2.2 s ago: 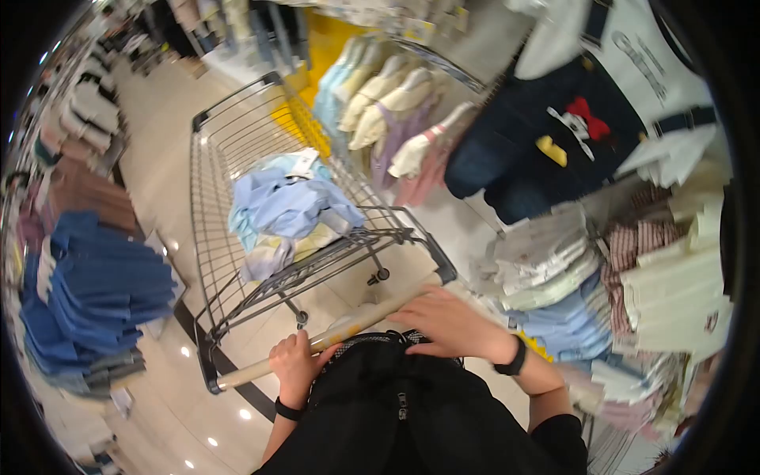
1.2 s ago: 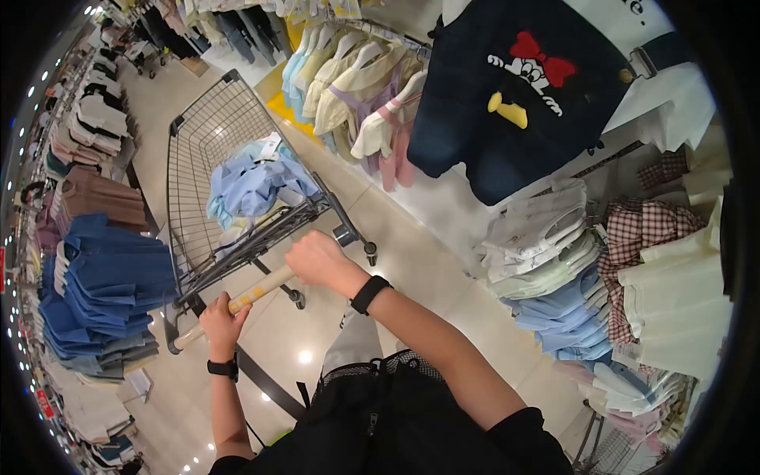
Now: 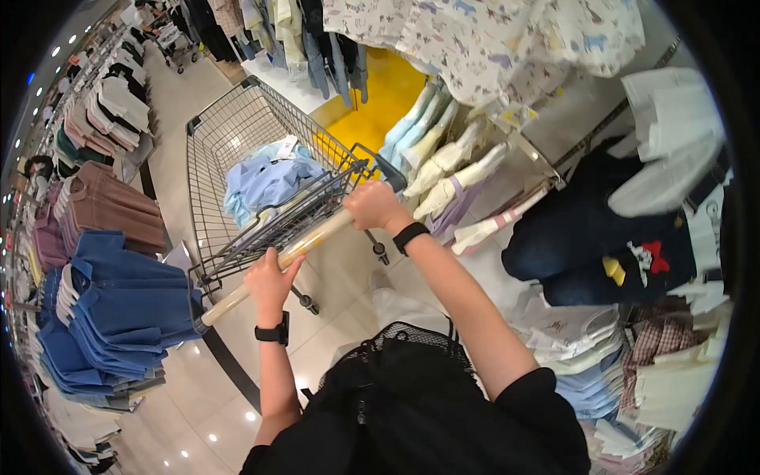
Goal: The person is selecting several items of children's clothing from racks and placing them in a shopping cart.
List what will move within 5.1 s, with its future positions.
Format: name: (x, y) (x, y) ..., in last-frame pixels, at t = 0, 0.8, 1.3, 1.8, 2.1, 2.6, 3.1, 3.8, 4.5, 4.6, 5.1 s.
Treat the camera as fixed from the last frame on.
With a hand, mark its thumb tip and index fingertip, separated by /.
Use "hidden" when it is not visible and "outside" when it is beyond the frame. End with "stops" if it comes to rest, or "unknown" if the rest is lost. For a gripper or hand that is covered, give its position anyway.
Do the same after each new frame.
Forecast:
metal shopping cart: (271, 199) (224, 129) (198, 110) (193, 98) (196, 98) (205, 109) (223, 123) (226, 127) (229, 117) (230, 117) (216, 110)
cream ruffled top with olive green overalls: (433, 172) (437, 165) (453, 169) (466, 175) (465, 169) (463, 173) (484, 229) (453, 207) (447, 183) stops
cream top with purple overalls: (454, 196) (454, 196) (454, 196) (454, 196) (454, 196) (454, 196) (454, 196) (454, 196) (471, 199) (473, 209) (472, 206)
left hand: (302, 257)/(274, 264) (235, 173)/(215, 181) (209, 132)/(193, 143) (199, 111)/(187, 124) (198, 110)/(187, 122) (206, 120)/(194, 132) (224, 140)/(207, 152) (234, 141)/(216, 154) (240, 132)/(222, 144) (242, 130)/(223, 142) (244, 118)/(227, 130)
right hand: (354, 215)/(357, 210) (436, 135)/(452, 126) (466, 143)/(482, 144) (429, 129)/(444, 131) (448, 139)/(465, 137) (484, 162)/(501, 163) (508, 261)/(519, 263) (474, 209)/(485, 211) (486, 177)/(501, 177) (493, 192)/(510, 196) (496, 172)/(503, 168)

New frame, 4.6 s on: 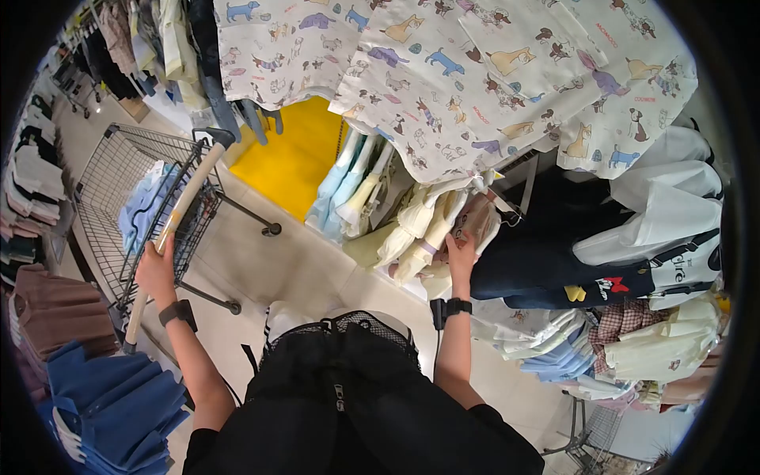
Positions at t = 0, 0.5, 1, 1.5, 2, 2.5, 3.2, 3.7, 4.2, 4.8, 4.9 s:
metal shopping cart: (152, 220) (133, 212) (127, 208) (125, 200) (119, 197) (130, 201) (154, 187) (146, 197) (115, 213) (97, 198) (97, 196)
cream top with purple overalls: (427, 247) (413, 247) (376, 323) (367, 434) (350, 398) (390, 310) (451, 248) (435, 244) stops
left hand: (170, 233)/(155, 251) (168, 215)/(153, 231) (159, 216)/(145, 230) (150, 216)/(139, 226) (141, 223)/(129, 230) (150, 229)/(135, 239) (183, 222)/(163, 235) (178, 235)/(158, 248) (155, 268)/(139, 279) (130, 241)/(117, 254) (129, 238)/(116, 251)
right hand: (449, 233)/(463, 229) (449, 214)/(455, 206) (452, 331)/(462, 330) (445, 437)/(461, 433) (431, 424)/(443, 419) (455, 299)/(461, 302) (471, 233)/(482, 237) (343, 231)/(350, 209) (178, 231)/(179, 229) (152, 211)/(149, 206) (151, 208)/(148, 203)

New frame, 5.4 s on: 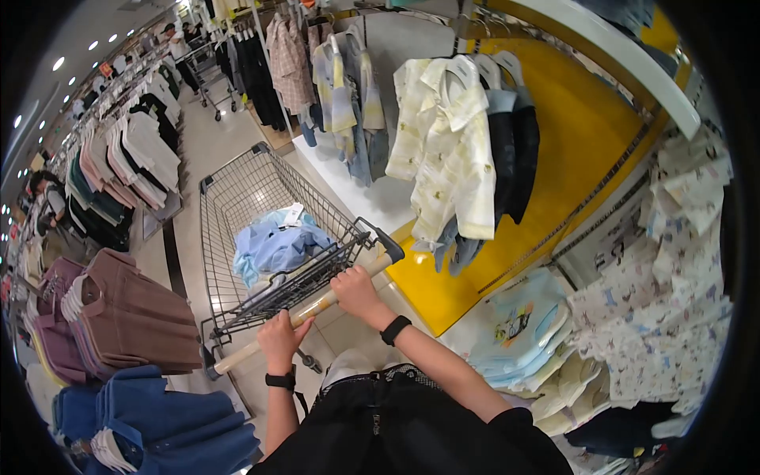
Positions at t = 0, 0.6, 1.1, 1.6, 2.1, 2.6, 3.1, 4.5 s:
metal shopping cart: (279, 249) (246, 220) (244, 204) (242, 192) (234, 192) (233, 191) (232, 191) (250, 180)
yellow and white checked shirt set: (445, 148) (445, 148) (445, 148) (445, 148) (436, 148) (423, 136) (417, 153) (431, 162)
left hand: (311, 314)/(286, 323) (280, 289)/(262, 293) (267, 269)/(248, 271) (244, 246)/(228, 248) (239, 226)/(226, 230) (242, 222)/(228, 226) (249, 218)/(234, 223) (248, 218)/(234, 226)
right hand: (342, 288)/(342, 287) (313, 267)/(312, 263) (292, 243)/(294, 241) (399, 163)/(414, 148) (476, 101)/(497, 110) (437, 104)/(454, 106) (463, 121)/(485, 119) (530, 305)/(544, 297)

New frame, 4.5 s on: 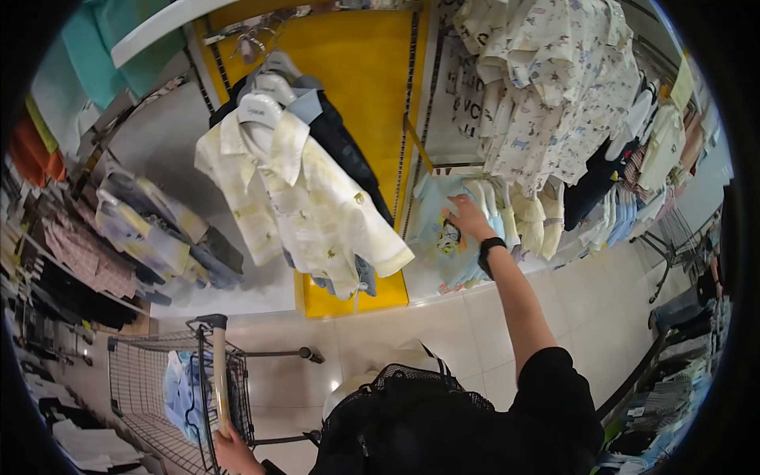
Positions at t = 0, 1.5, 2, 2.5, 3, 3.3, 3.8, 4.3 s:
metal shopping cart: (184, 392) (202, 390) (241, 397) (265, 402) (272, 392) (289, 385) (311, 379) (314, 365)
left hand: (226, 420)/(226, 437) (228, 417)/(226, 433) (251, 419)/(249, 437) (275, 428)/(268, 441) (280, 426)/(274, 436) (297, 422)/(288, 431) (318, 416)/(307, 422) (326, 412)/(311, 420)
right hand: (456, 210)/(455, 194) (459, 256)/(463, 249) (506, 237)/(513, 219) (552, 213)/(561, 205) (560, 211)/(566, 206) (560, 214)/(562, 206) (538, 225)/(535, 216) (546, 229)/(542, 217)

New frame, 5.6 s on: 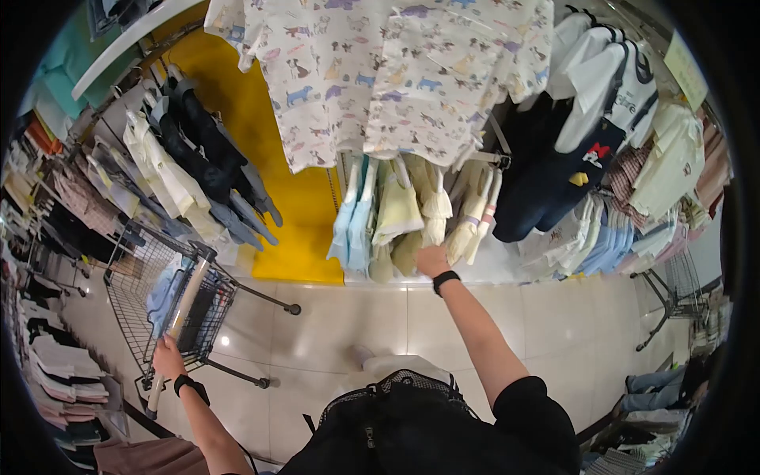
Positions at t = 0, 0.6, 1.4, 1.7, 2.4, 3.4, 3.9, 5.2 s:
metal shopping cart: (172, 309) (185, 330) (290, 399) (343, 410) (422, 404) (456, 363) (457, 346) (464, 353)
left hand: (165, 330)/(164, 339) (179, 353)/(176, 358) (286, 440)/(277, 439) (344, 458)/(329, 458) (435, 461)/(419, 465) (484, 443)/(474, 448) (493, 431)/(478, 439) (489, 430)/(473, 436)
right hand: (420, 256)/(419, 251) (478, 465)/(479, 463) (525, 439)/(526, 439) (543, 430)/(541, 430) (597, 280)/(596, 269) (566, 246)/(563, 236) (573, 240)/(571, 227) (590, 247)/(598, 234)

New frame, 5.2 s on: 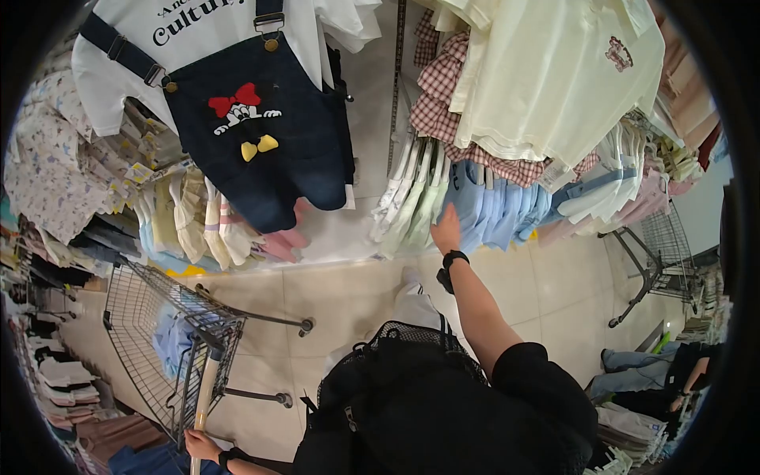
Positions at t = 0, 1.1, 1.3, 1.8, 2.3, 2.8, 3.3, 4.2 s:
metal shopping cart: (176, 354) (197, 345) (208, 351) (245, 365) (266, 373) (268, 376) (274, 372) (300, 408)
left hand: (188, 426)/(186, 427) (205, 424)/(210, 428) (222, 427)/(226, 431) (267, 449)/(259, 450) (303, 467)/(292, 467) (308, 471)/(297, 472) (309, 466)/(298, 467) (320, 472)/(318, 472)
right hand: (433, 223)/(449, 201) (476, 230)/(489, 204) (476, 236)/(474, 206) (488, 229)/(484, 202) (504, 233)/(499, 213) (540, 214)/(553, 201) (528, 259)/(525, 255) (566, 317)/(562, 316)

